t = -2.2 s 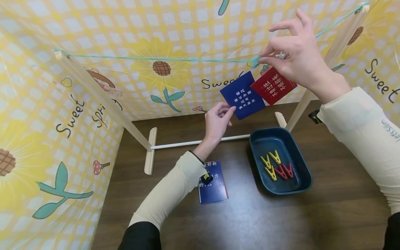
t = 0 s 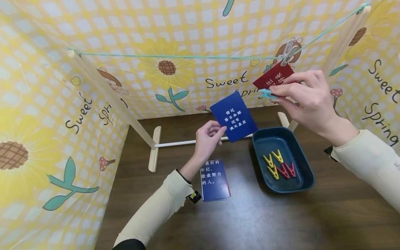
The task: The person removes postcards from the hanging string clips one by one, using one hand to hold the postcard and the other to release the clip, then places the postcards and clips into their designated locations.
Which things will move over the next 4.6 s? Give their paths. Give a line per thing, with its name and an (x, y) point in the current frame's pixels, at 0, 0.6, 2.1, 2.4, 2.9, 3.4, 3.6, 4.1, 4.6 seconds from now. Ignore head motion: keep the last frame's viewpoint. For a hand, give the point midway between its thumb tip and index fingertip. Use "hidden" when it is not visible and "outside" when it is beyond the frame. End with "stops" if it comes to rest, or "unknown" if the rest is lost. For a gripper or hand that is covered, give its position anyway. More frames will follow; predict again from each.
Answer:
blue postcard with white text: (233, 117) (232, 128) (220, 157) (218, 163) (218, 170) (217, 174) (215, 175) stops
teal clothespin: (268, 94) (268, 113) (271, 135) (270, 136) (265, 141) (265, 143) (265, 143) (264, 144) (264, 146)
left hand: (218, 128) (216, 136) (204, 160) (201, 164) (202, 171) (200, 174) (199, 176) (197, 178) (197, 180)
right hand: (264, 95) (263, 114) (260, 132) (259, 135) (254, 138) (254, 140) (254, 140) (253, 141) (255, 144)

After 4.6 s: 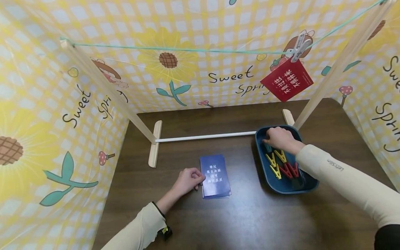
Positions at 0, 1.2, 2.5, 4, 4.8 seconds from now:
left hand: (198, 177) (197, 178) (194, 169) (242, 107) (261, 91)
right hand: (258, 142) (262, 143) (259, 145) (288, 60) (294, 41)

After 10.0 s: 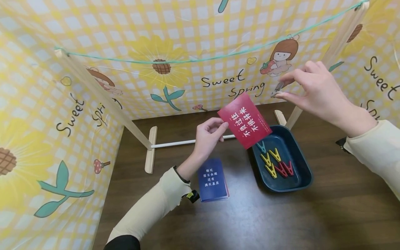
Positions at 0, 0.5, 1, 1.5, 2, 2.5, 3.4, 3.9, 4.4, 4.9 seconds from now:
red postcard with white text: (244, 121) (234, 134) (227, 146) (220, 158) (217, 167) (214, 174) (214, 178) stops
gray clothespin: (277, 90) (279, 99) (280, 109) (278, 119) (277, 127) (276, 134) (274, 139) (272, 141) (271, 143) (270, 144)
left hand: (221, 124) (210, 133) (204, 142) (199, 151) (197, 160) (195, 166) (194, 171) stops
right hand: (273, 89) (268, 100) (269, 110) (266, 121) (265, 129) (264, 135) (264, 134) (263, 139) stops

